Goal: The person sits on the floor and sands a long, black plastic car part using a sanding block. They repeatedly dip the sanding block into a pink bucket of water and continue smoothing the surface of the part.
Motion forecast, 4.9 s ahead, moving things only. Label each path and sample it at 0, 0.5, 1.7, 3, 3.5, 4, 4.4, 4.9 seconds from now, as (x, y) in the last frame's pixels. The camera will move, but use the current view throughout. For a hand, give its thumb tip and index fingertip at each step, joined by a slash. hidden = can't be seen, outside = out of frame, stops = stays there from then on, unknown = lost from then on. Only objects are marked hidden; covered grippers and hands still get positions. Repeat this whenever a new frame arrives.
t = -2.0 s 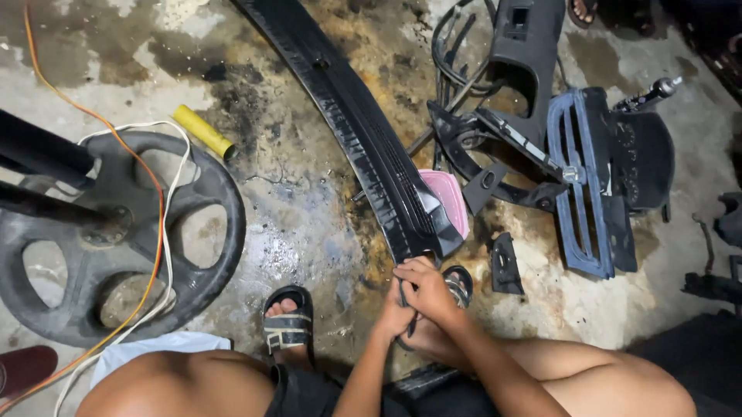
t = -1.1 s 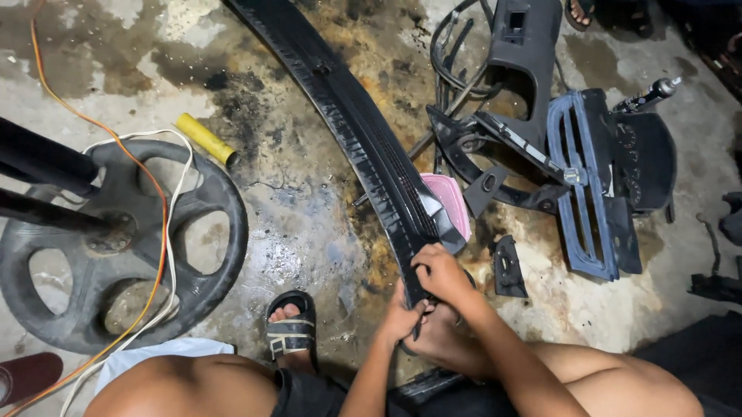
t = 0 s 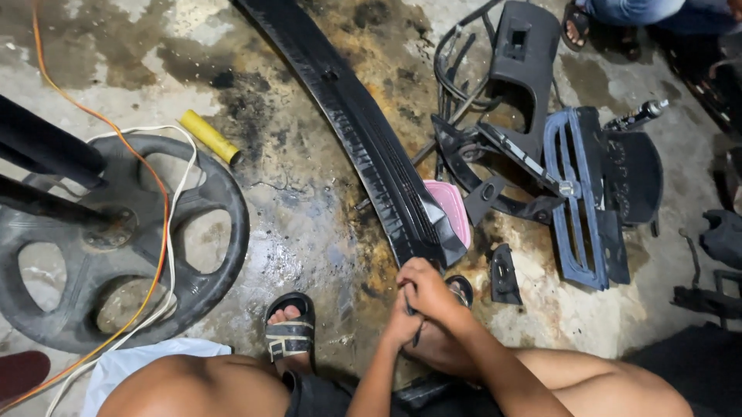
small reddish-brown sanding pad: hidden (450, 253) (430, 272) hidden hidden hidden hidden hidden
left hand: (424, 309)/(412, 279) (428, 308)/(418, 285) (427, 306)/(422, 290) (422, 304)/(415, 288) (421, 302)/(411, 282) (422, 303)/(414, 285) stops
right hand: (411, 283)/(399, 283) (447, 255)/(451, 246) (432, 282)/(421, 274) (424, 281)/(416, 277) (421, 285)/(408, 283) (421, 289)/(405, 283) (431, 278)/(420, 270) (424, 284)/(414, 275)

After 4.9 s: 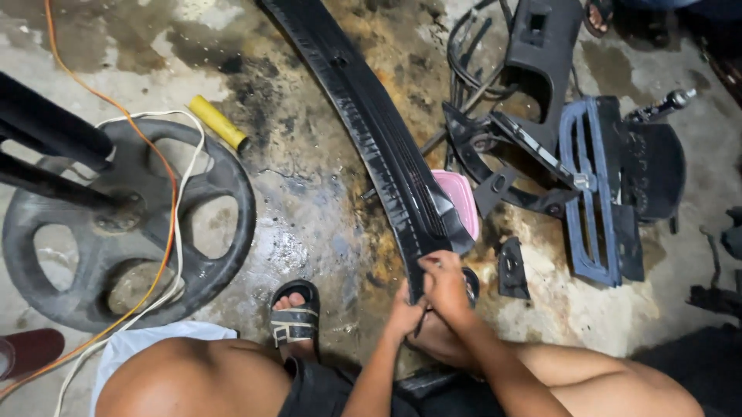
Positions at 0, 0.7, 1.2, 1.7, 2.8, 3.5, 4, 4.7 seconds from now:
long black plastic car cowl panel: (370, 125) (372, 124) (372, 123) (375, 126) (377, 119) (379, 122) (387, 101) (387, 101)
small reddish-brown sanding pad: hidden hidden hidden hidden (457, 256) (444, 265) (438, 267) (431, 265)
left hand: (428, 294)/(421, 278) (427, 300)/(421, 288) (429, 298)/(423, 284) (430, 299)/(426, 287) (427, 285)/(421, 276) (414, 258)/(408, 248) (430, 265)/(423, 254) (422, 265)/(417, 257)
right hand: (429, 273)/(420, 264) (436, 270)/(424, 263) (436, 268)/(424, 262) (436, 269)/(424, 264) (461, 254)/(457, 247) (446, 258)/(441, 251) (437, 262)/(442, 256) (437, 262)/(437, 258)

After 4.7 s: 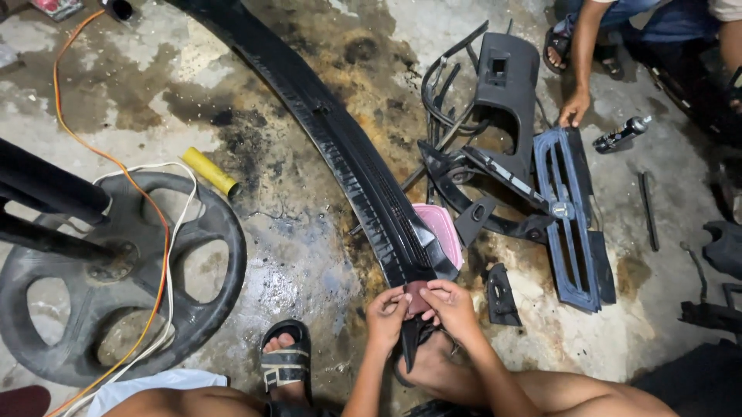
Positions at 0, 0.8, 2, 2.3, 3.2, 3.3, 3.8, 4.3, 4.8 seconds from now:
long black plastic car cowl panel: (348, 151) (348, 151) (348, 151) (352, 155) (351, 170) (354, 169) (356, 169) (362, 165) (364, 168)
left hand: (408, 296)/(404, 289) (414, 305)/(409, 296) (417, 309)/(417, 304) (395, 292)/(387, 288) (412, 318)/(395, 291) (414, 320)/(397, 292) (415, 317)/(399, 288) (413, 326)/(398, 296) (414, 330)/(400, 298)
right hand: (422, 292)/(422, 289) (424, 295)/(423, 283) (419, 298)/(416, 303) (427, 287)/(425, 286) (409, 302)/(393, 300) (408, 302)/(392, 300) (410, 302)/(394, 302) (418, 292)/(403, 293) (420, 283)/(412, 291)

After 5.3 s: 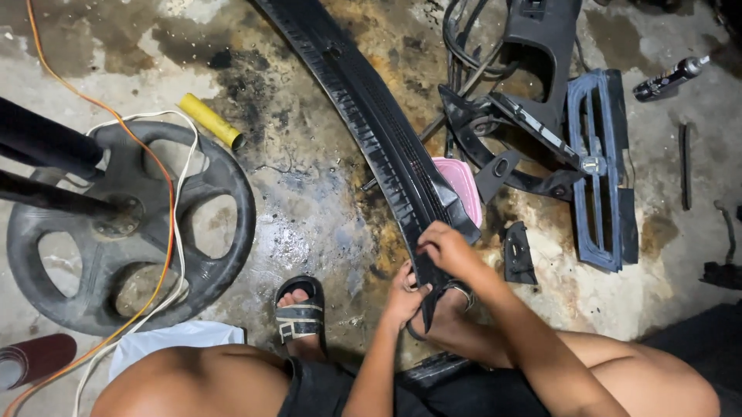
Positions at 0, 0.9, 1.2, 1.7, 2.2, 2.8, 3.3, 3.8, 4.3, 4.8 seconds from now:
right hand: (427, 245)/(421, 246) (429, 249)/(424, 250) (431, 246)/(426, 248) (430, 250)/(424, 250) (428, 248)/(425, 250) (416, 265)/(410, 268) (416, 266)/(409, 268) (418, 264)/(412, 265) (411, 266)/(405, 266) (434, 259)/(427, 253)

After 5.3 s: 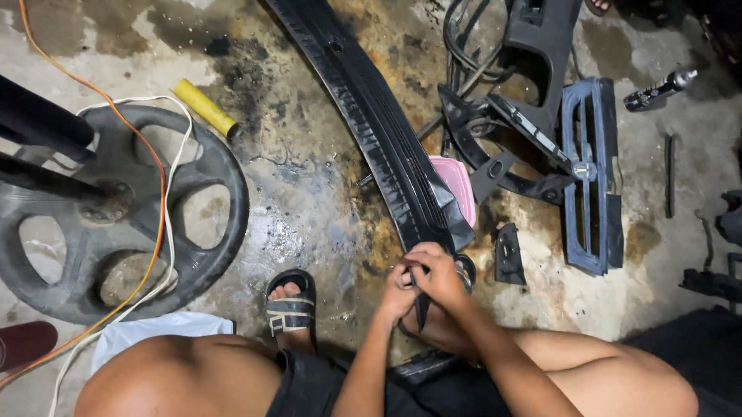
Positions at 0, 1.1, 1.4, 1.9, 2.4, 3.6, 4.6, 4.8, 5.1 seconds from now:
right hand: (415, 263)/(406, 260) (413, 263)/(405, 261) (416, 260)/(407, 261) (435, 253)/(423, 252) (432, 240)/(427, 244) (430, 244)/(422, 245) (429, 249)/(418, 250) (430, 248)/(419, 250) (417, 261)/(405, 260)

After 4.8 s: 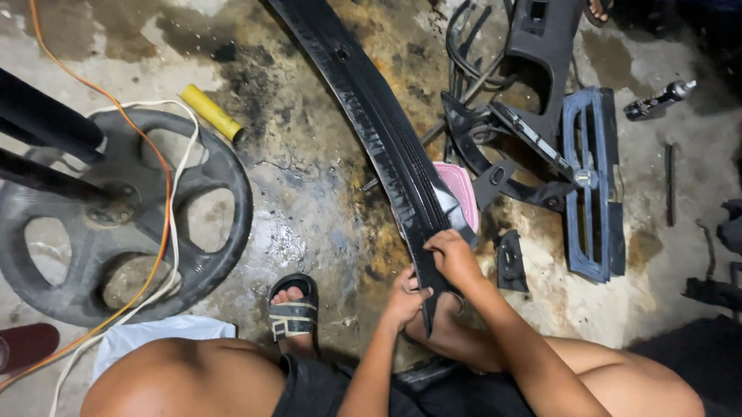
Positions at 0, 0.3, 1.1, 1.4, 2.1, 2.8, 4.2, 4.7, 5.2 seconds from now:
long black plastic car cowl panel: (374, 119) (371, 118) (372, 112) (370, 103) (342, 122) (333, 119) (329, 108) stops
small reddish-brown sanding pad: hidden hidden (462, 246) (500, 224) (434, 209) (370, 244) hidden hidden hidden
left hand: (430, 288)/(420, 262) (423, 285)/(417, 264) (432, 274)/(427, 270) (422, 264)/(419, 265) (375, 276)/(376, 276) (384, 280)/(374, 262) (382, 286)/(377, 270) (380, 285)/(377, 269) (381, 291)/(373, 271)
right hand: (433, 251)/(421, 253) (419, 265)/(407, 264) (456, 247)/(462, 234) (507, 215)/(506, 210) (431, 214)/(430, 209) (365, 249)/(358, 244) (369, 252)/(359, 249) (367, 251)/(361, 246) (362, 252)/(359, 248)

